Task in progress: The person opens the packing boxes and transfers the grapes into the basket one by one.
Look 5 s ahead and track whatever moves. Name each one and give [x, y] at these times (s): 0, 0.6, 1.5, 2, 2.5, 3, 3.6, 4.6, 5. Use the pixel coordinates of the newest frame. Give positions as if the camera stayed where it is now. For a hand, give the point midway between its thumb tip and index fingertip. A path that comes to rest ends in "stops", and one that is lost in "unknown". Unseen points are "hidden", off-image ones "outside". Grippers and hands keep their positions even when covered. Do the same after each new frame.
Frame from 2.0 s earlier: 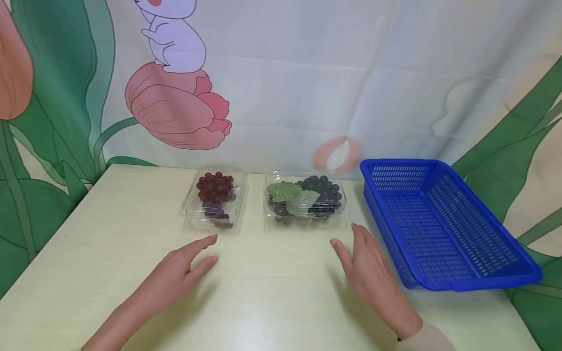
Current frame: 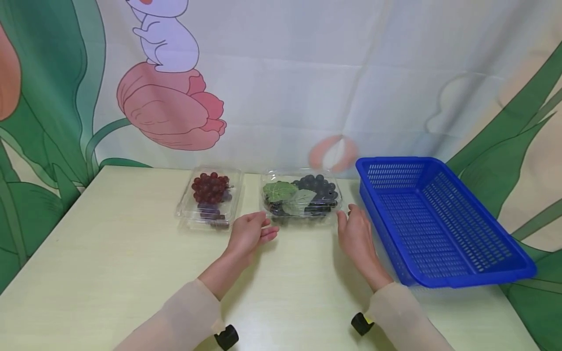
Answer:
clear plastic clamshell box of dark grapes with leaves: [300, 199] [300, 199] [301, 201] [301, 207] [298, 213] [296, 217] [292, 226] [286, 239] [284, 243]
left hand: [260, 209] [263, 208] [263, 213] [264, 222] [261, 229] [257, 234] [251, 242] [242, 254] [238, 261]
right hand: [331, 204] [330, 202] [331, 207] [333, 214] [331, 223] [330, 228] [326, 236] [323, 252] [321, 256]

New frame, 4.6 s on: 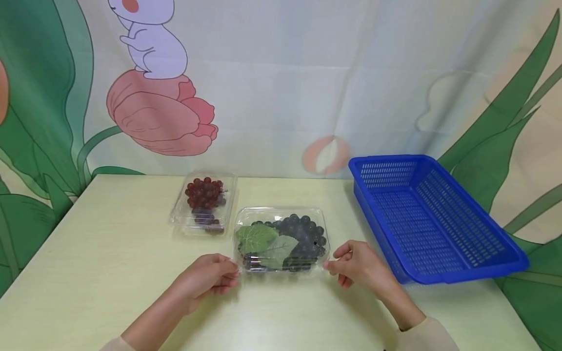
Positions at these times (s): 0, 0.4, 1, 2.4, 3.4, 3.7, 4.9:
clear plastic clamshell box of dark grapes with leaves: [281, 242] [279, 246] [275, 252] [272, 261] [272, 265] stops
left hand: [238, 258] [234, 265] [230, 272] [226, 281] [224, 285] [223, 282] [222, 276]
right hand: [318, 253] [317, 257] [315, 263] [314, 272] [312, 269] [300, 269] [237, 283]

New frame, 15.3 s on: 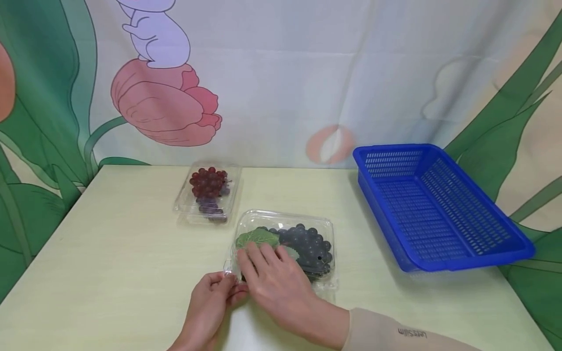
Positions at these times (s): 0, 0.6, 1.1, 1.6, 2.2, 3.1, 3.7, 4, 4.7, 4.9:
left hand: [232, 262] [233, 263] [232, 263] [232, 263] [232, 264] [266, 280] [294, 282] [298, 280] [308, 276] [307, 278]
right hand: [246, 251] [265, 253] [281, 254] [293, 255] [298, 257] [302, 258] stops

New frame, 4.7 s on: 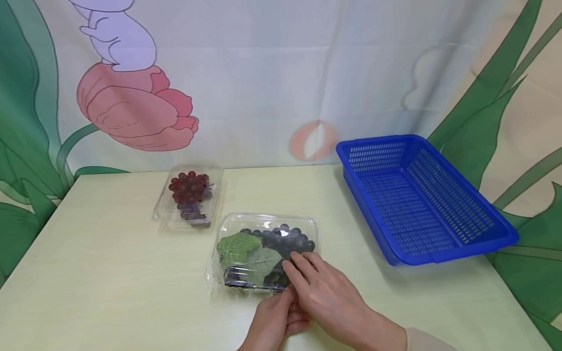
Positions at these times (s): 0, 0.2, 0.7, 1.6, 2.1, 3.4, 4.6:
right hand: [287, 260] [289, 262] [294, 261] [293, 259] [295, 253] [302, 247] [306, 236]

